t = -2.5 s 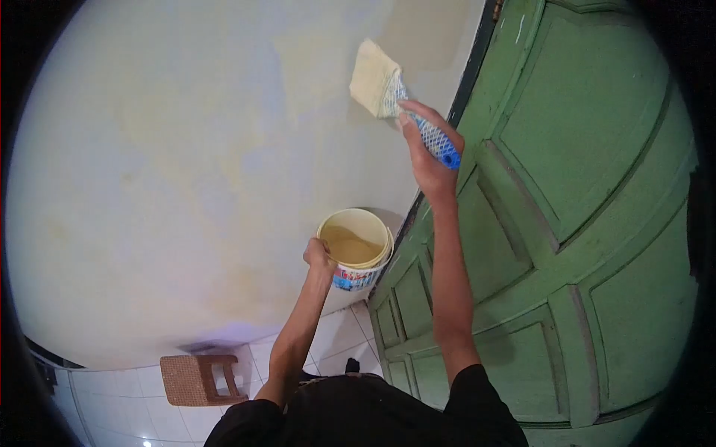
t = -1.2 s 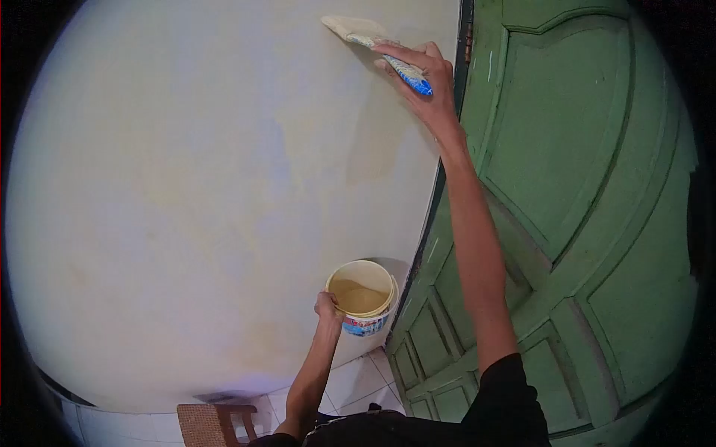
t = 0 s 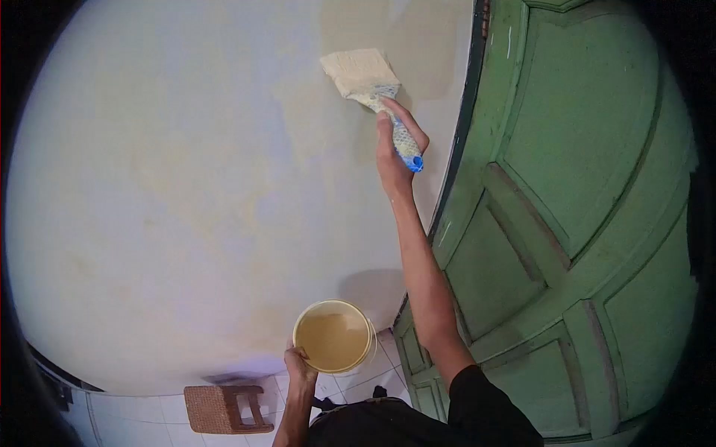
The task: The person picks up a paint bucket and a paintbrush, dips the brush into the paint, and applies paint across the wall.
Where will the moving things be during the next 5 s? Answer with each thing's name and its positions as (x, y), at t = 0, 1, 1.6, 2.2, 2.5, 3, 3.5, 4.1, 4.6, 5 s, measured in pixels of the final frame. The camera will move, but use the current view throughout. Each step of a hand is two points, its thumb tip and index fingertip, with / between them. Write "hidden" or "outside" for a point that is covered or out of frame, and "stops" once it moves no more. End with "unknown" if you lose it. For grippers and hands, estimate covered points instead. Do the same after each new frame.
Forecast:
wide paintbrush with blue handle: (378, 98) (378, 192) (375, 237) (372, 264) (382, 245) (326, 55) (326, 50) (338, 109) (341, 182) (338, 218)
plastic paint bucket: (333, 337) (317, 356) (317, 360) (312, 363) (305, 360) (281, 366) (278, 367) (273, 358) (277, 356) (282, 361)
left hand: (305, 350)/(303, 329) (294, 371)/(286, 347) (292, 371)/(284, 348) (287, 376)/(281, 353) (281, 370)/(279, 350) (256, 377)/(256, 356) (250, 373)/(253, 362) (248, 367)/(249, 346) (253, 365)/(254, 344) (256, 369)/(259, 350)
right hand: (385, 115)/(385, 102) (380, 210)/(380, 201) (376, 253)/(376, 245) (373, 276)/(372, 269) (402, 250)/(392, 244) (361, 63)/(361, 66) (335, 60)/(342, 49) (343, 118)/(352, 108) (346, 192)/(355, 183) (347, 227)/(351, 218)

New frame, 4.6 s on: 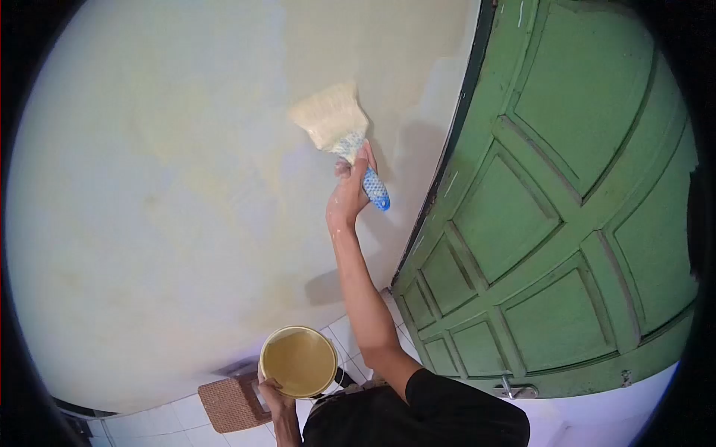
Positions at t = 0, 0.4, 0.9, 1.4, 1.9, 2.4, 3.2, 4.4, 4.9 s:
wide paintbrush with blue handle: (348, 142) (347, 186) (347, 245) (333, 229) (331, 147) (307, 95) outside (315, 236) (277, 335)
plastic paint bucket: (299, 362) (303, 364) (321, 372) (318, 379) (298, 372) (291, 373) (280, 375) (275, 369) (289, 353)
left hand: (278, 382)/(268, 357) (280, 384)/(273, 361) (300, 394)/(283, 370) (298, 402)/(282, 384) (278, 395)/(263, 368) unknown
right hand: (359, 153)/(361, 142) (362, 194)/(361, 184) (350, 238)/(349, 242) (336, 218)/(339, 224) (330, 122)/(337, 135) unknown

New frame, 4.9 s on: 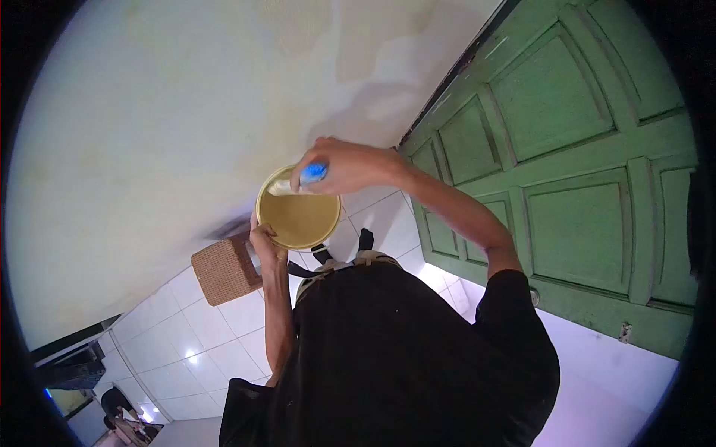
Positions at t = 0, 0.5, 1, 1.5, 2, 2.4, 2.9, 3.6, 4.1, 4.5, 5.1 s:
wide paintbrush with blue handle: (293, 181) (304, 193) (322, 191) (292, 118) outside (334, 8) (343, 61) (315, 49) (279, 199) (289, 209) (261, 169)
plastic paint bucket: (299, 209) (311, 207) (308, 202) (301, 205) (287, 217) (280, 226) (283, 232) (280, 233) (279, 184) (269, 195) (279, 217)
left hand: (273, 230)/(263, 200) (284, 226)/(273, 197) (284, 226)/(270, 195) (269, 225)/(264, 204) (263, 244)/(250, 217) (261, 254)/(244, 222) (261, 262)/(248, 234) (254, 252)/(246, 228) (251, 206)/(243, 184) (244, 214)/(235, 191) (248, 234)/(239, 207)
right hand: (315, 186)/(304, 187) (313, 204)/(307, 201) (338, 203)/(331, 187) (330, 141)/(303, 124) outside (355, 27)/(351, 24) (351, 80)/(347, 76) (329, 56)/(321, 51) (321, 200)/(281, 195) (316, 215)/(296, 206) (261, 162)/(264, 161)

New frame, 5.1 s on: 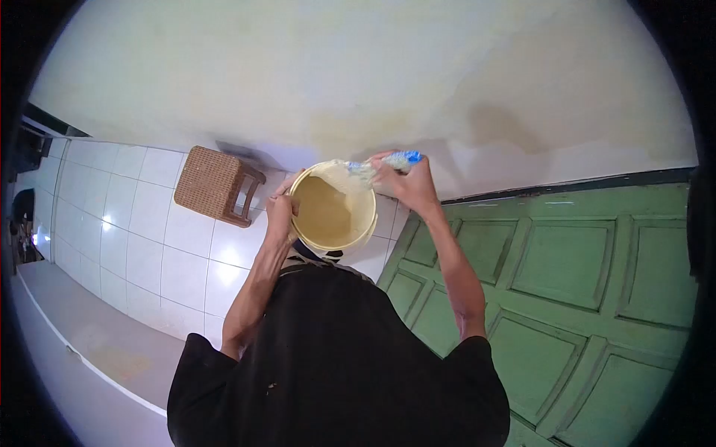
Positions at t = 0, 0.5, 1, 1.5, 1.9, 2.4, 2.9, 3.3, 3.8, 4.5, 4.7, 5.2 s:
wide paintbrush with blue handle: (367, 169) (479, 114) hidden hidden hidden (570, 29) (494, 81) (441, 118) hidden (487, 12) (450, 55) (551, 16)
plastic paint bucket: (331, 209) (314, 211) (303, 206) (307, 206) (304, 206) (304, 200) (292, 199) (288, 197) (281, 195) (269, 197) (270, 200) (272, 226)
left hand: (295, 202)/(302, 173) (275, 186)/(289, 177) (267, 202)/(273, 179) (272, 205)/(277, 181) (268, 205)/(276, 181) (272, 200)/(280, 174) (261, 196)/(272, 167) (257, 191)/(269, 167) (246, 179)/(258, 166) (235, 184)/(248, 169) (237, 186)/(250, 172) (239, 233)/(247, 200)
right hand: (374, 166)/(373, 165) (514, 116)/(507, 111) unknown

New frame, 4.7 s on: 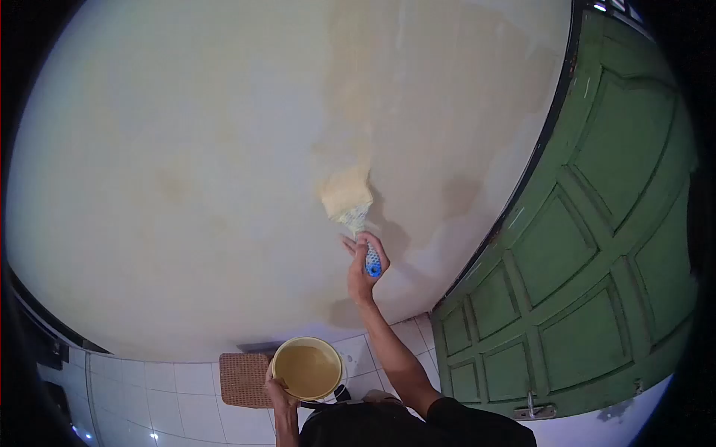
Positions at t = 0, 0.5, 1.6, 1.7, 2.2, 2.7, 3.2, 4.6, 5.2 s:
wide paintbrush with blue handle: (355, 218) (368, 180) (312, 227) (324, 231) (328, 254) (345, 138) (354, 201) (252, 32) (239, 155)
plastic paint bucket: (307, 370) (317, 387) (296, 399) (293, 400) (284, 409) (283, 404) (276, 404) (282, 404) (284, 399)
left hand: (277, 370)/(281, 357) (295, 401)/(289, 376) (271, 410)/(265, 387) (268, 411)/(262, 389) (261, 418)/(255, 394) (260, 417)/(253, 392) (255, 417)/(246, 394) (257, 413)/(252, 390) (259, 408)/(256, 384)
right hand: (368, 239)/(364, 234) (380, 217)/(381, 192) (331, 255)/(315, 239) (340, 262)/(323, 247) (342, 279)/(340, 261) (362, 166)/(363, 155) (363, 223)/(360, 217) (272, 88)/(238, 45) (253, 172)/(248, 148)

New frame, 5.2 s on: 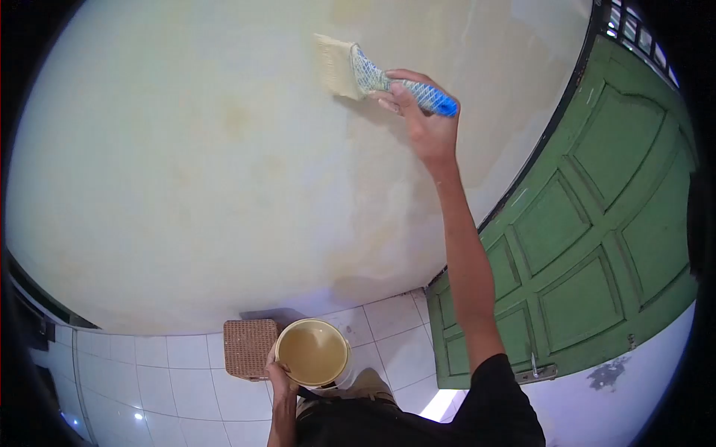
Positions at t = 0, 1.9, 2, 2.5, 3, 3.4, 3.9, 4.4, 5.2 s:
wide paintbrush with blue handle: (373, 78) hidden (412, 68) (363, 323) (368, 323) (372, 327) (390, 320) (484, 194) (550, 60)
plastic paint bucket: (313, 353) hidden (309, 348) (324, 342) (328, 344) (327, 342) (355, 329) (380, 301) (378, 301)

